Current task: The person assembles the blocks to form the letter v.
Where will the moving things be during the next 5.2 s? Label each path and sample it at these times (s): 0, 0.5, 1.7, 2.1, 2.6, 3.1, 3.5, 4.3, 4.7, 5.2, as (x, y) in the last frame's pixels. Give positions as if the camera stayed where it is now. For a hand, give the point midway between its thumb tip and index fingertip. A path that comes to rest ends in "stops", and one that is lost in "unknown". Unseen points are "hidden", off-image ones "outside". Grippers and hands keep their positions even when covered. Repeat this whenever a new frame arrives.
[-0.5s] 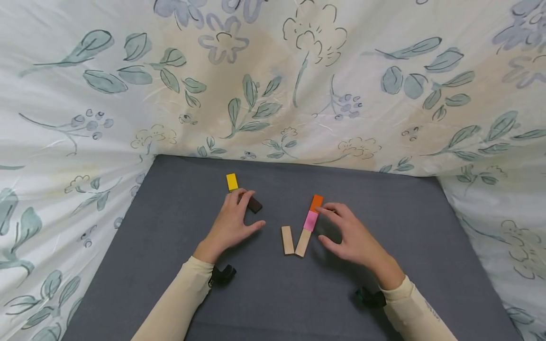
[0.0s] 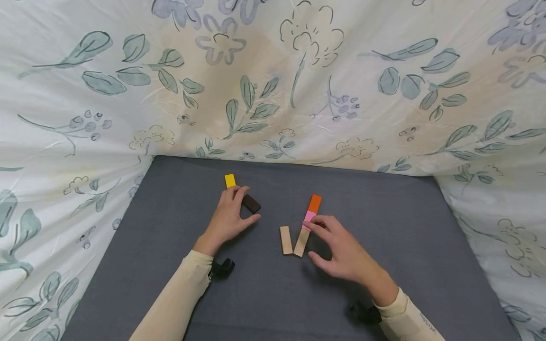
dark brown block: (251, 203) (251, 203) (251, 203) (251, 202) (254, 202) (260, 204) (266, 206) (273, 209) stops
left hand: (255, 203) (255, 203) (252, 203) (252, 203) (256, 203) (262, 204) (269, 208) (276, 211) stops
right hand: (309, 240) (294, 262) (288, 269) stops

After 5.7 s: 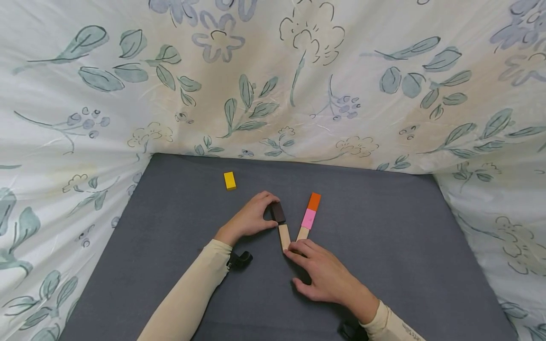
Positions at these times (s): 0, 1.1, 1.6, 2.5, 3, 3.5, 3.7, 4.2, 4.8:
left hand: (280, 213) (282, 216) (281, 215) (273, 203) (257, 193) (241, 187) (238, 186) (233, 180) (231, 178)

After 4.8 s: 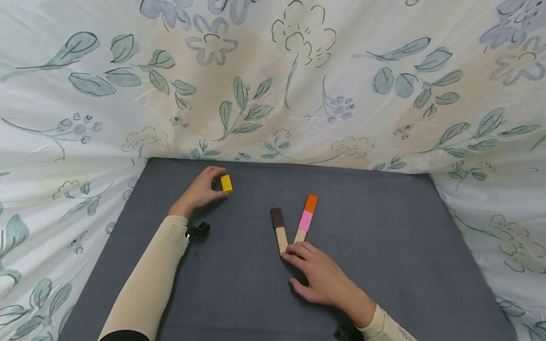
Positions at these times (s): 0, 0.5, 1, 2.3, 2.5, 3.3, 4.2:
yellow block: (226, 184) (226, 183) (227, 183) (235, 187) (238, 188) (250, 189) (262, 189)
left hand: (227, 182) (228, 182) (228, 183) (237, 187) (240, 188) (253, 189) (265, 189)

